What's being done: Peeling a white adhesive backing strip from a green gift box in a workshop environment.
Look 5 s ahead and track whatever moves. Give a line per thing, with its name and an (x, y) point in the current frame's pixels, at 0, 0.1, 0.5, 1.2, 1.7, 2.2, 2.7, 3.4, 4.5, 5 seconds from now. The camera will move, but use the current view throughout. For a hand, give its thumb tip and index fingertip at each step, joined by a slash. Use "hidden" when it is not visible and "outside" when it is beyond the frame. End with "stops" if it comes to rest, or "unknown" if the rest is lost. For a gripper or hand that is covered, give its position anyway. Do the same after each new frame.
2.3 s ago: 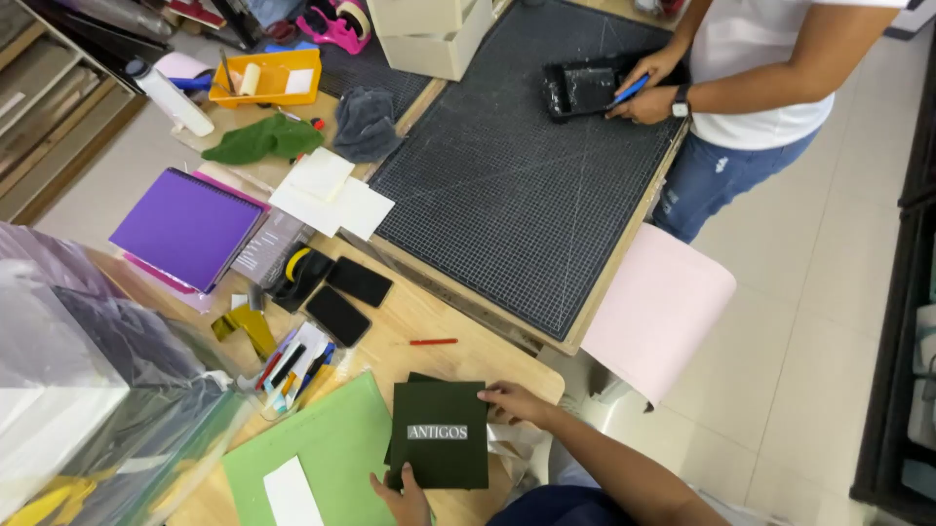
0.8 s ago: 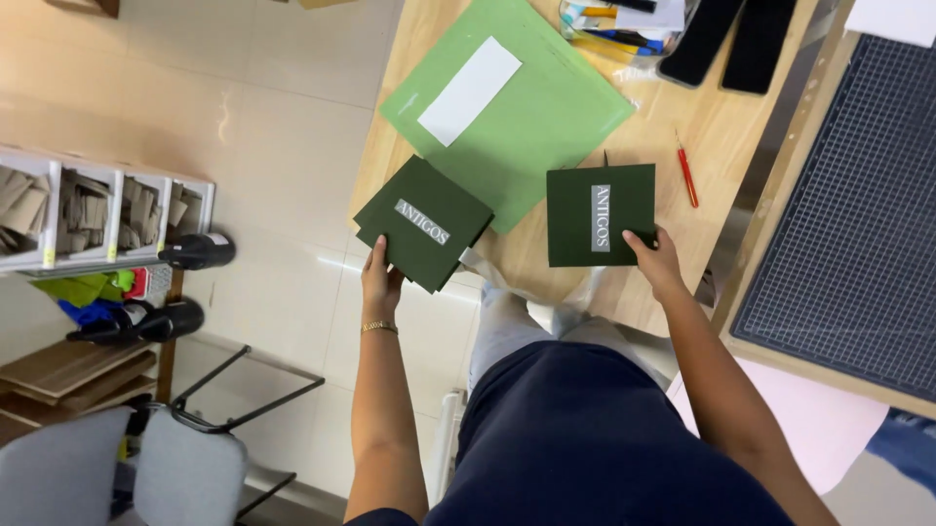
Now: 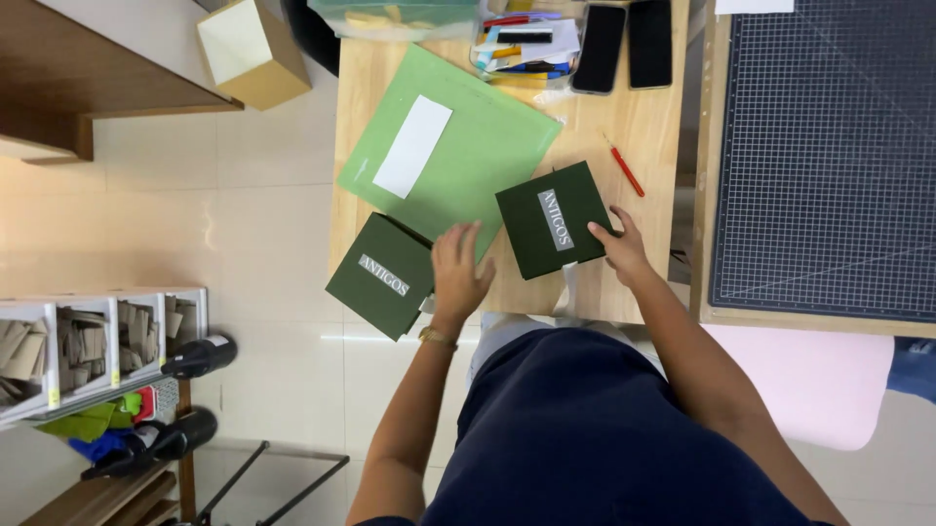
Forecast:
dark green ANTIGOS gift box with white ribbon: (554, 219) (558, 213) (616, 234) (627, 207) (618, 187) (621, 182) (623, 188) (612, 197) (619, 187) (621, 188)
translucent white adhesive backing strip: (556, 219) (558, 216) (615, 246) (639, 232) (645, 231) (652, 238) (651, 247) (652, 255) (653, 240) (652, 244)
left hand: (488, 259)/(477, 222) (497, 233)/(471, 195) (564, 255)/(535, 158) (581, 268)/(520, 184) (591, 273)/(517, 180) (589, 277)/(513, 186) (581, 289)/(523, 210) (575, 295)/(561, 244) (590, 284)/(521, 202) (591, 284)/(527, 202)
right hand: (586, 219)/(609, 205) (596, 213)/(616, 197) (674, 204)/(682, 127) (714, 216)/(738, 194) (725, 197)/(746, 185) (731, 196)/(748, 196) (736, 204)/(746, 222) (738, 222)/(736, 236) (732, 216)/(786, 219) (736, 222)/(781, 234)

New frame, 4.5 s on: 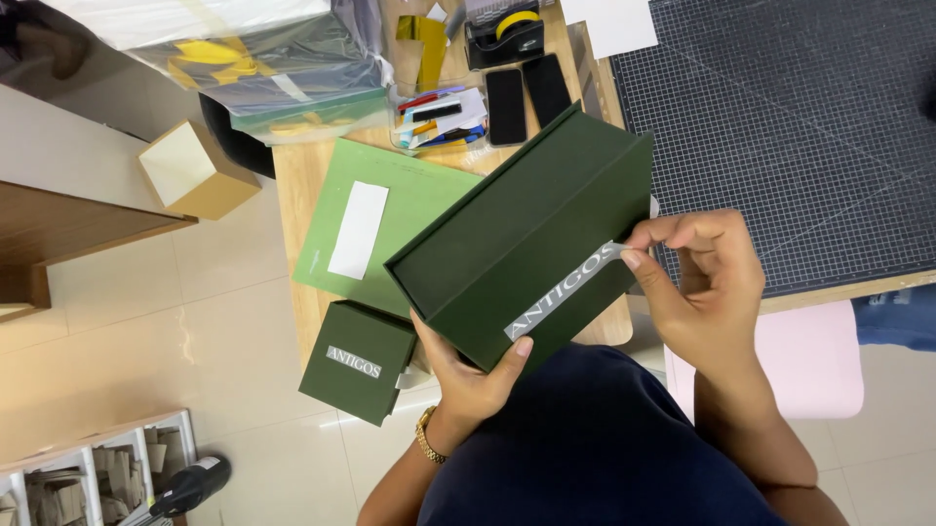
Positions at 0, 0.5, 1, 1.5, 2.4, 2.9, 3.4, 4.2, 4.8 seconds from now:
dark green ANTIGOS gift box with white ribbon: (526, 245) (528, 247) (533, 245) (564, 233) (543, 224) (551, 225) (553, 236) (534, 226) (541, 226)
translucent white adhesive backing strip: (565, 289) (565, 293) (568, 289) (594, 282) (580, 261) (577, 278) (575, 307) (564, 281) (578, 266)
left hand: (525, 340)/(442, 280) (525, 340)/(446, 280) (528, 336)/(442, 269) (552, 327)/(482, 258) (550, 310)/(453, 239) (549, 321)/(453, 249) (540, 346)/(478, 292) (527, 332)/(461, 284) (540, 315)/(445, 251)
right hand: (626, 253)/(667, 249) (631, 258)/(667, 263) (632, 263)/(662, 269) (653, 264)/(696, 274) (619, 252)/(661, 275) (630, 271)/(675, 303) (628, 317)/(657, 375) (607, 319)/(641, 338) (596, 274)/(663, 262)

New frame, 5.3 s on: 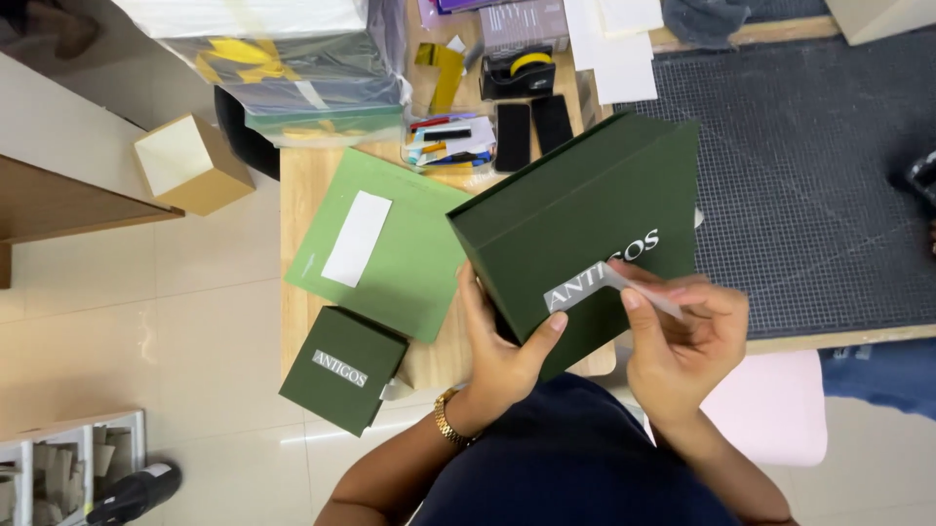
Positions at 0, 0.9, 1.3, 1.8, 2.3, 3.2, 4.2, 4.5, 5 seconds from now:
dark green ANTIGOS gift box with white ribbon: (579, 237) (649, 267) (645, 262) (619, 248) (599, 250) (605, 237) stops
translucent white adhesive backing strip: (605, 273) (648, 330) (642, 339) (651, 309) (612, 309) (656, 314) (820, 337) (759, 373) (742, 384)
left hand: (560, 315)/(475, 242) (611, 356)/(535, 261) (598, 356)/(527, 265) (588, 331)/(512, 241) (573, 329)/(506, 253) (585, 306)/(516, 235) (566, 300)/(510, 223) (554, 290)/(517, 219) (536, 284)/(503, 201)
right hand: (629, 289)/(671, 299) (630, 349)/(669, 402) (615, 365)/(648, 417) (631, 311)/(718, 292) (617, 318)/(673, 327) (634, 308)/(687, 311) (805, 311)/(825, 319) (704, 318)/(725, 330) (697, 324)/(737, 286)

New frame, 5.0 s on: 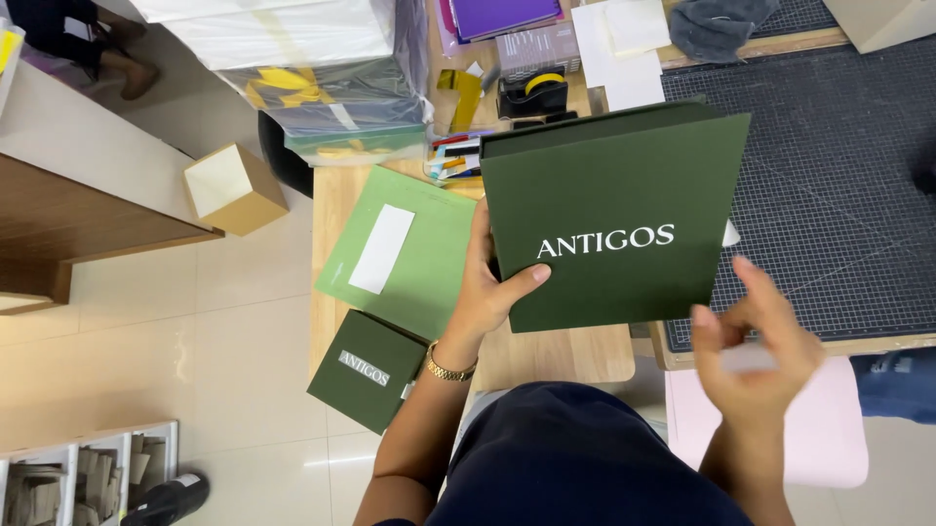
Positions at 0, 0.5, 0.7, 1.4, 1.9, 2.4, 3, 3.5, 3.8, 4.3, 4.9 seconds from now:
dark green ANTIGOS gift box with white ribbon: (610, 219) (567, 164) (524, 171) (185, 443) outside outside outside outside outside outside outside
translucent white adhesive backing strip: (747, 358) (577, 278) (538, 313) hidden hidden hidden hidden hidden outside outside outside
left hand: (546, 264)/(516, 190) (536, 235)/(473, 175) (511, 248)/(431, 197) outside outside outside outside outside outside outside outside
right hand: (703, 303)/(739, 264) (531, 296)/(595, 185) (500, 341)/(529, 225) (317, 453)/(328, 469) (43, 513)/(62, 499) outside outside outside outside outside outside

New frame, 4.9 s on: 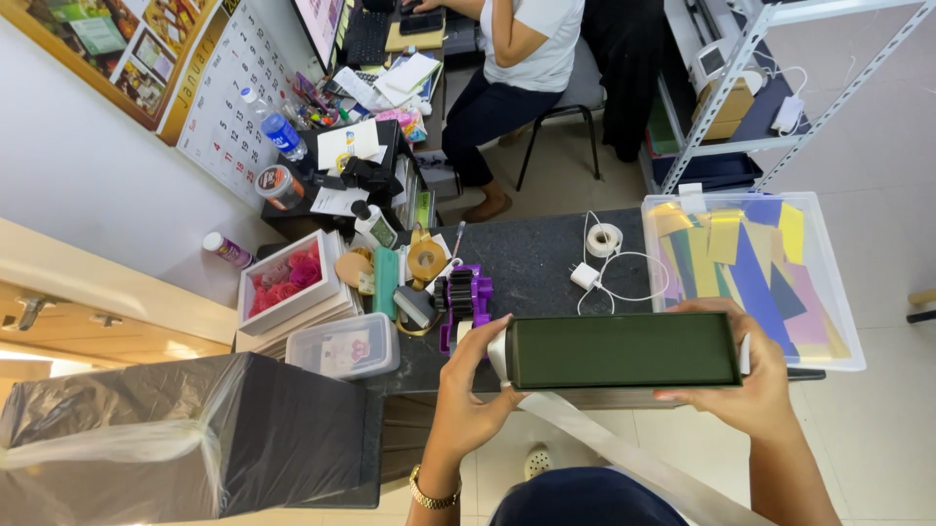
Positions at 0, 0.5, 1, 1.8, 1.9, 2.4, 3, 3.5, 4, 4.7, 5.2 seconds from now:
dark green ANTIGOS gift box with white ribbon: (623, 352) (653, 325) (692, 334) (675, 453) (672, 450) (712, 393) (696, 393) (690, 394) (909, 506) outside outside
translucent white adhesive backing strip: (746, 354) (788, 332) (836, 325) (826, 381) (819, 375) (871, 356) (854, 371) (850, 396) outside outside hidden
left hand: (530, 380)/(509, 320) (510, 360)/(502, 327) (521, 400)/(513, 313) (641, 339)/(656, 333) (652, 348)/(668, 343) (489, 333)/(483, 345) (508, 329)/(538, 321) (571, 507)/(555, 359) outside/(776, 407) outside outside
right hand: (661, 392)/(721, 356) (696, 373)/(729, 306) (736, 378)/(784, 312) (797, 353)/(754, 347) (793, 357)/(759, 345) (796, 389)/(810, 323) (767, 428)/(793, 344) (742, 453)/(788, 366) outside outside unknown

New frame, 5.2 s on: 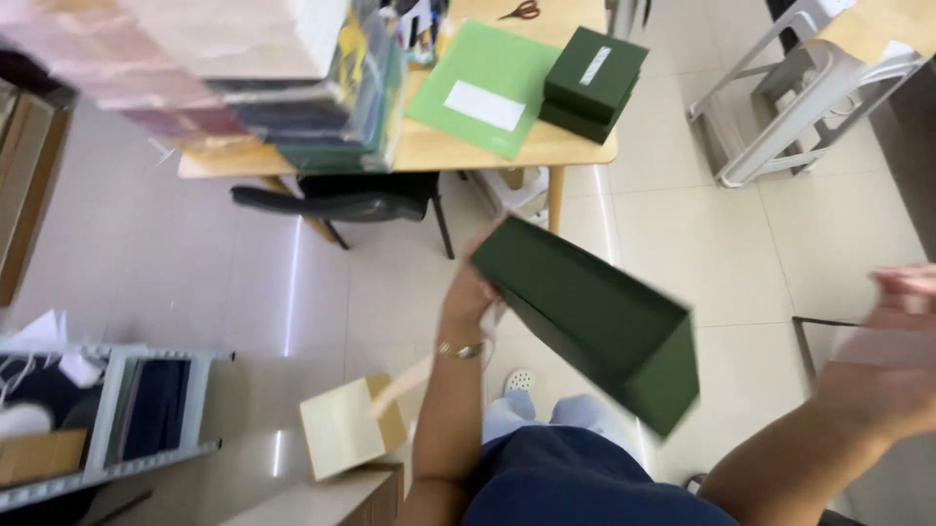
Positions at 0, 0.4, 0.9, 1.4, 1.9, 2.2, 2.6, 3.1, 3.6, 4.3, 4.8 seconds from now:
dark green ANTIGOS gift box with white ribbon: (588, 321) (681, 114) outside outside outside outside outside outside outside stops
translucent white adhesive backing strip: (885, 348) outside outside outside outside hidden hidden hidden hidden hidden hidden
left hand: (492, 316)/(494, 232) (685, 54)/(739, 23) outside outside outside (645, 4)/(605, 25) outside/(550, 0) outside outside outside outside
right hand: (920, 290)/(893, 272) outside outside outside outside outside outside outside outside outside outside

